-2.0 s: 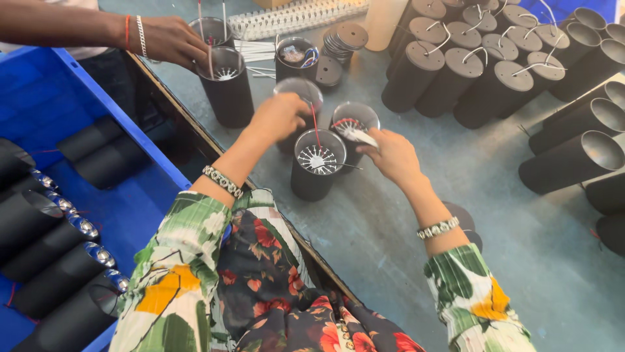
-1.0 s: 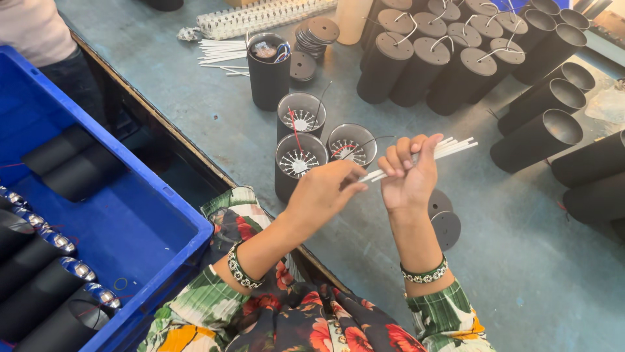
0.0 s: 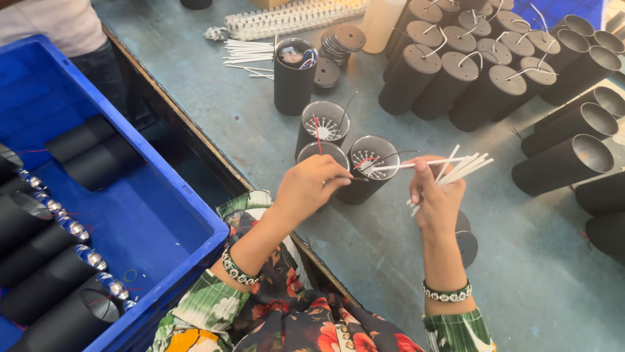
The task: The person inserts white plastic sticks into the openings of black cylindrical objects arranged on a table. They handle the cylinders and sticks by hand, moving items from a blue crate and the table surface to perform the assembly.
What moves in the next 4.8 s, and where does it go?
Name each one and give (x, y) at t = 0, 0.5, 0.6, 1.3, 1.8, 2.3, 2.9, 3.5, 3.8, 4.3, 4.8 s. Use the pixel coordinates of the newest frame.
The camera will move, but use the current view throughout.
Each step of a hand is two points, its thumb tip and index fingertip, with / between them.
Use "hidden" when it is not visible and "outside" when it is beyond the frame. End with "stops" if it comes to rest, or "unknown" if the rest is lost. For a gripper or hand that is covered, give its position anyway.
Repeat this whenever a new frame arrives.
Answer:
bundle of white plastic sticks: (451, 177) (435, 176) (435, 175) (437, 177) (436, 175) (382, 172) (407, 167) (359, 155) (402, 169) (419, 175) (438, 168)
white plastic stick: (420, 164) (407, 165) (406, 165) (408, 167) (408, 164) (363, 162) (355, 167) (340, 155) (337, 197) stops
left hand: (348, 182)/(346, 175) (344, 181)/(342, 174) (343, 180)/(341, 173) (342, 179)/(341, 172) (342, 180)/(342, 172) (330, 179)/(331, 162) (322, 183)/(323, 179) (326, 169)/(326, 161) (324, 174)/(312, 171) (322, 181)/(322, 170) (360, 157)/(368, 152)
right hand: (419, 161)/(415, 163) (409, 162)/(401, 166) (409, 162)/(402, 166) (410, 163)/(403, 167) (399, 164)/(398, 162) (346, 165)/(349, 161) (370, 169)/(367, 164) (333, 161)/(337, 152) (413, 151)/(389, 149) (432, 153)/(412, 158) (459, 145)/(436, 162)

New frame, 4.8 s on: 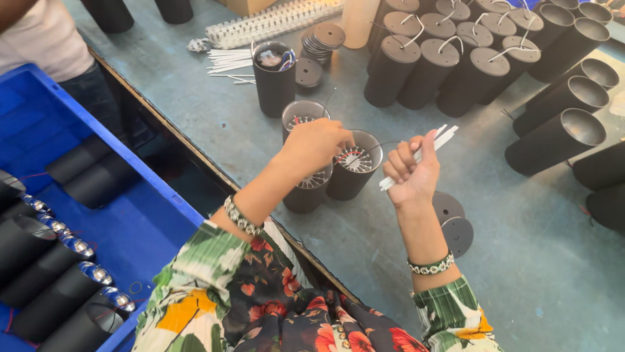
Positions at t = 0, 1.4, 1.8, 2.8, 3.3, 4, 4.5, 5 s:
bundle of white plastic sticks: (419, 156) (448, 148) (444, 146) (404, 130) (426, 116) (389, 134) (377, 136) (392, 131)
white plastic stick: hidden hidden hidden (401, 114) (397, 113) (372, 143) (365, 143) (370, 140)
left hand: (341, 153)/(349, 148) (378, 152)/(375, 151) (379, 152)/(374, 151) (367, 138)/(359, 136) (368, 153)/(366, 138) (368, 150)/(364, 139) (358, 157)/(358, 137) (357, 161)/(360, 155)
right hand: (437, 132)/(416, 150) (478, 129)/(448, 151) (471, 127)/(441, 150) (419, 112)/(395, 116) (384, 116)/(388, 109) (371, 143)/(377, 140) (363, 146)/(369, 134) (370, 135)/(372, 129)

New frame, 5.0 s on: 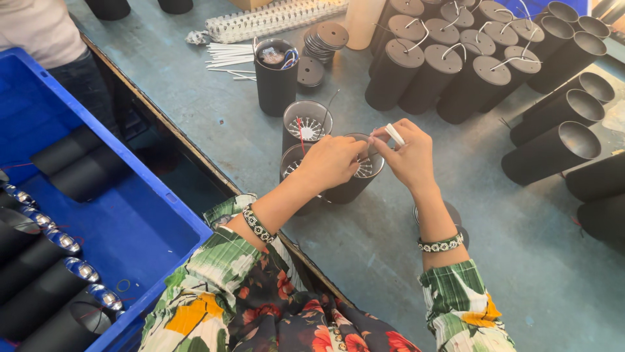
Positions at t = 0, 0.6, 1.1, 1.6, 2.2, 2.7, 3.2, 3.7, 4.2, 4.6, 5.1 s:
bundle of white plastic sticks: (394, 135) (454, 142) (438, 147) (435, 147) (427, 141) (424, 143) (423, 145) (409, 145) (394, 147) stops
white plastic stick: hidden hidden hidden hidden hidden (414, 125) (411, 135) (405, 131) (396, 133) (394, 137) (394, 139)
left hand: (358, 163)/(361, 157) (378, 162)/(377, 155) (382, 164)/(381, 161) (378, 163)/(378, 158) (376, 160)/(374, 152) (371, 147)/(369, 145) (361, 165)/(359, 161) (363, 166)/(357, 163) (361, 165)/(365, 144) (353, 167)/(359, 142) (353, 160)/(355, 138)
right hand: (372, 138)/(374, 132) (483, 115)/(453, 124) (471, 122)/(442, 132) (467, 122)/(434, 134) (446, 125)/(412, 135) (405, 126)/(392, 123) (391, 137)/(395, 130) (382, 138)/(382, 137) (373, 143)/(376, 142) (370, 146)/(372, 141) (367, 148)/(368, 147)

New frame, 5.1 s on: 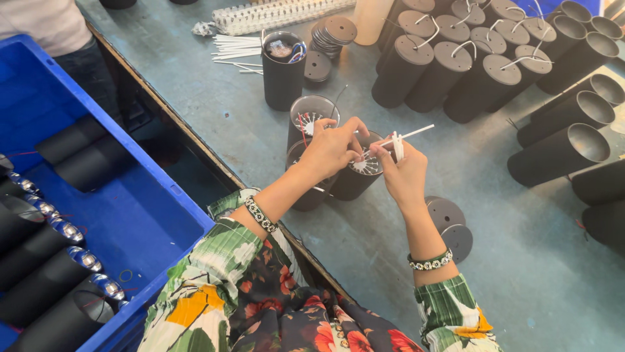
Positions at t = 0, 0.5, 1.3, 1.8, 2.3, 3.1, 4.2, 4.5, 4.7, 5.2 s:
bundle of white plastic sticks: (397, 147) (391, 147) (406, 155) (396, 152) (387, 149) (392, 157) (398, 156) (397, 156) (400, 154) (405, 157)
white plastic stick: (402, 137) (398, 136) (383, 142) (385, 143) (373, 141) (380, 152) (386, 146) stops
left hand: (360, 157)/(363, 135) (355, 154)/(364, 140) (359, 171)/(353, 159) (354, 158)/(358, 142) (352, 158)/(354, 148) (363, 156)/(362, 151) (353, 170)/(353, 161) stops
right hand: (375, 145)/(375, 144) (373, 147)/(376, 145) (372, 155)/(379, 146) (371, 148)/(373, 145) (357, 149)/(368, 152) (371, 153)/(375, 150) (371, 158)/(375, 153) (369, 158)/(371, 153) (366, 158)/(372, 148) (374, 158)/(379, 150)

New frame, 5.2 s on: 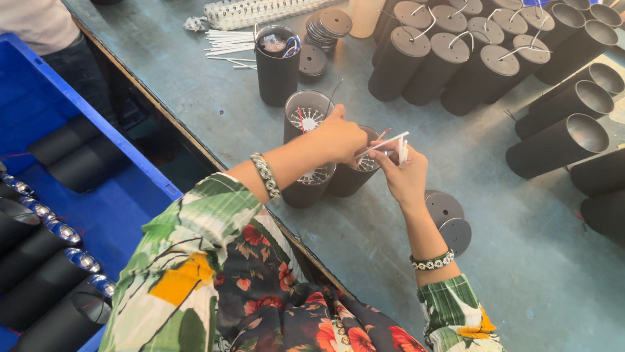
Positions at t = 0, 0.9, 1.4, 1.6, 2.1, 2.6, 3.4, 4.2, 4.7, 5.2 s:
bundle of white plastic sticks: (402, 151) (409, 147) (407, 149) (399, 147) (393, 145) (345, 147) (349, 153) (343, 155) (343, 156) (438, 100)
white plastic stick: (383, 144) (391, 147) (380, 154) (383, 145) (387, 142) (360, 122) (366, 131) (351, 137) (342, 139) (339, 136)
left hand: (351, 170)/(351, 161) (345, 164)/(346, 159) (342, 162)/(349, 155) (347, 161)/(345, 155) (358, 144)/(357, 132) (297, 159)/(299, 148) (278, 180)/(282, 175) (266, 191)/(267, 183) (276, 191)/(279, 183) (299, 136)/(290, 127)
right hand: (371, 152)/(375, 144) (376, 149)/(379, 142) (376, 152)/(379, 144) (370, 150)/(372, 145) (370, 147)/(373, 142) (347, 156)/(352, 151) (353, 156)/(359, 153) (353, 162)/(352, 158) (348, 161)/(353, 157) (435, 84)/(416, 89)

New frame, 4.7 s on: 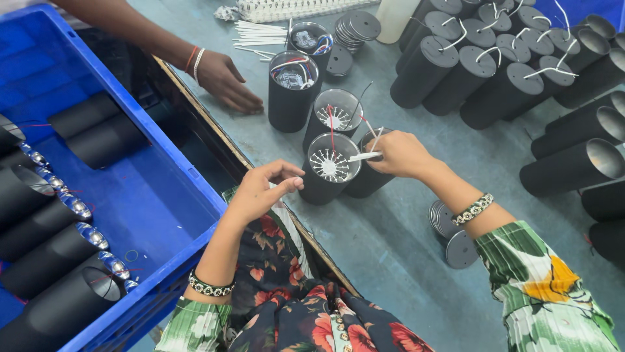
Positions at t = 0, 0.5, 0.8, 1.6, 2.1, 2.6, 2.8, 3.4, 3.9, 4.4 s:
bundle of white plastic sticks: (365, 156) (474, 112) (466, 130) (415, 123) (439, 107) (433, 109) (426, 115) (398, 138) (347, 147) (339, 148)
white plastic stick: (377, 138) (392, 133) stops
white plastic stick: hidden hidden hidden (404, 110) (415, 101) (410, 103) (406, 109) (386, 130) (357, 134) (345, 135)
left hand: (299, 182)/(302, 175) (329, 131)/(320, 121) (356, 129)/(351, 125) (362, 140)/(360, 138) (362, 145)/(370, 136) (363, 146)/(369, 137) (362, 148)/(366, 131) (348, 154)/(356, 123) (335, 146)/(343, 125) (312, 152)/(313, 134)
right hand: (370, 161)/(375, 158) (473, 95)/(452, 98) (494, 103)/(464, 117) (423, 100)/(395, 109) (408, 104)/(403, 108) (399, 107)/(394, 112) (391, 118)/(389, 116) (373, 139)/(374, 134) (344, 155)/(352, 149) (337, 158)/(344, 149)

